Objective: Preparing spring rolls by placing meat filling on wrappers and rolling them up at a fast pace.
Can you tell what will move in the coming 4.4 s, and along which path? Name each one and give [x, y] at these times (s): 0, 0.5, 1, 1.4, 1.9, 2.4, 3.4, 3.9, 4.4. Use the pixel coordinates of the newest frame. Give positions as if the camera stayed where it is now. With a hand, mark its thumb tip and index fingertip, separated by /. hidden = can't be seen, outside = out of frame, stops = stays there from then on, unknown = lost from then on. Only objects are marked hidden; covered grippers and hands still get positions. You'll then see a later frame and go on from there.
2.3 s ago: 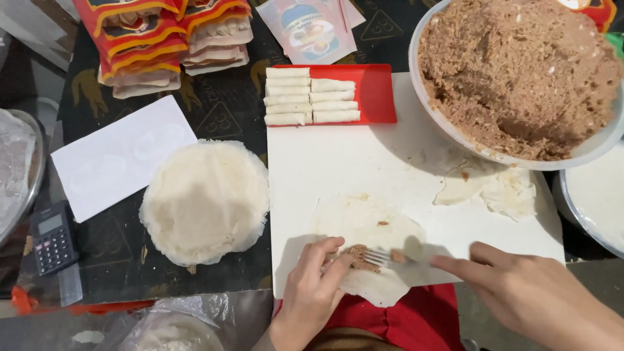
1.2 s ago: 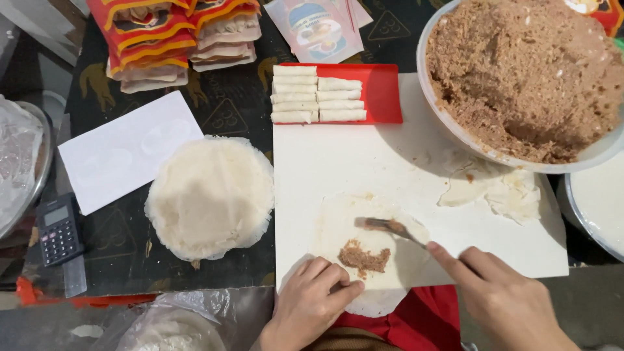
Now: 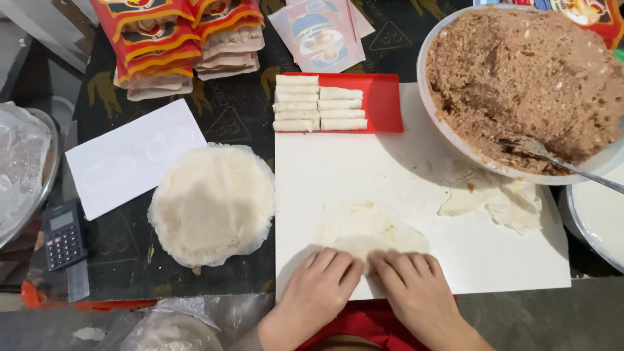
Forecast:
spring roll wrapper: [369, 239] [366, 236] [373, 235] [364, 235] [362, 228] [363, 221] [361, 198] [365, 112] [340, 94]
left hand: [354, 267]/[355, 265] [322, 265]/[316, 262] [356, 266]/[358, 265] [360, 270]/[357, 249] [360, 245]/[351, 245] [347, 227]/[346, 224] [341, 205]/[350, 193] [354, 133]/[331, 78] [349, 153]/[334, 97]
right hand: [386, 275]/[375, 254] [369, 268]/[342, 254] [404, 272]/[400, 244] [387, 282]/[378, 269] [383, 252]/[372, 237] [387, 239]/[377, 221] [389, 207]/[375, 195] [376, 124]/[374, 111] [353, 97]/[343, 94]

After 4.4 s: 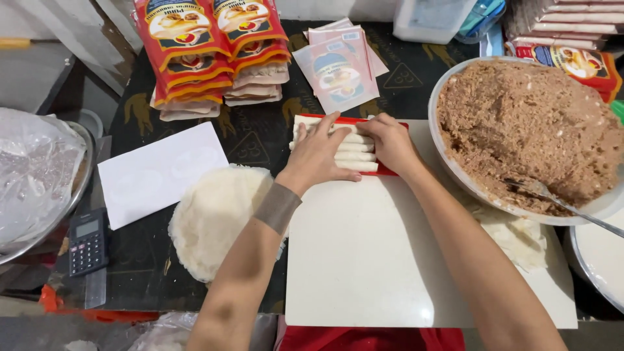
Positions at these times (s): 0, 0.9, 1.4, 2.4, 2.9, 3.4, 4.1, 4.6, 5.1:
spring roll wrapper: hidden [318, 241] [372, 298] [401, 261] [400, 274] [408, 270] [389, 274] [384, 277] [387, 281]
left hand: [362, 183]/[349, 131] [297, 256]/[302, 263] [376, 260]/[377, 263] [366, 229]/[373, 211] [406, 326]/[410, 307] [379, 243]/[396, 241] [377, 309]/[391, 311] [389, 325]/[383, 301] [376, 278]/[362, 250]
right hand: [367, 131]/[358, 128] [337, 279]/[327, 216] [379, 264]/[387, 276] [455, 277]/[457, 256] [456, 345]/[457, 296] [455, 273]/[441, 258] [616, 314]/outside [599, 309]/outside [398, 275]/[384, 232]

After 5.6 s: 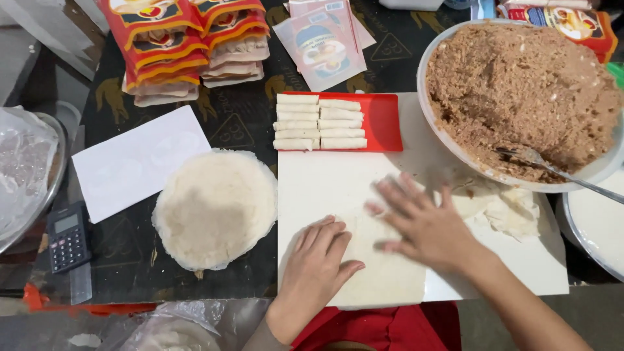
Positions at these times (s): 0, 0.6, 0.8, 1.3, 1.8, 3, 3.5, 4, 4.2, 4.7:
metal fork: [565, 175] [565, 175] [565, 175] [565, 175] [565, 175] [505, 166] [407, 276] [423, 284] [404, 283] [413, 265]
left hand: [362, 265]/[346, 238] [351, 272]/[331, 238] [351, 319]/[351, 258] [359, 283]/[369, 290] [359, 281]/[368, 290] [361, 278]/[369, 289] [378, 268]/[376, 286] [340, 276]/[349, 281] [344, 272]/[355, 268] [365, 297]/[365, 299]
right hand: [380, 247]/[368, 199] [354, 259]/[337, 210] [399, 237]/[398, 190] [401, 260]/[391, 262] [399, 271]/[375, 229] [522, 178]/[504, 158] [445, 293]/[420, 269] [477, 309]/[446, 279] [448, 303]/[418, 277] [467, 304]/[430, 268]

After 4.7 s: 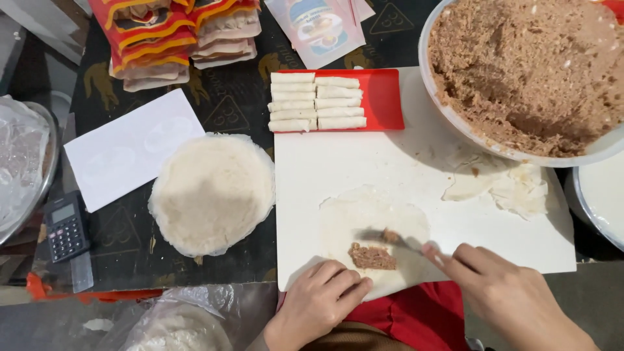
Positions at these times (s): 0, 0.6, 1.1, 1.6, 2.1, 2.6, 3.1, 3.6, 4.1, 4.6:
metal fork: [414, 246] [571, 139] [573, 164] stops
spring roll wrapper: [373, 242] [377, 226] [374, 221] [370, 223] [385, 221] [371, 220] [370, 214] [370, 201] [369, 185] [369, 172]
left hand: [364, 279]/[365, 281] [375, 242]/[371, 238] [374, 251]/[375, 235] [339, 264]/[323, 254] [373, 258]/[381, 252] [374, 257]/[373, 234] [362, 238]/[355, 234] [350, 211]/[356, 202] [348, 188]/[354, 176] [366, 124]/[335, 70]
right hand: [470, 284]/[432, 249] [591, 172]/[585, 168] [380, 262]/[384, 230] [385, 259]/[359, 246] [426, 268]/[412, 242] [386, 262]/[378, 238] [385, 245]/[384, 223] [394, 221]/[386, 201] [395, 197]/[378, 172] [395, 177]/[383, 166]

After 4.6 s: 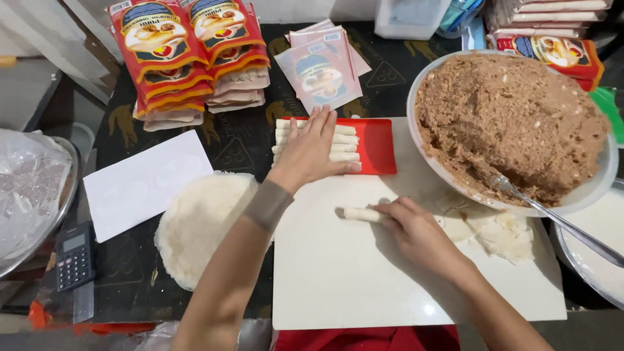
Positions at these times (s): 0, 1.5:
spring roll wrapper: [341, 130] [347, 234]
spring roll wrapper: [365, 214] [348, 222]
red tray of spring rolls: [335, 146] [362, 251]
left hand: [361, 171]/[334, 122] [316, 255]/[291, 209]
right hand: [388, 221]/[378, 209] [346, 277]/[356, 215]

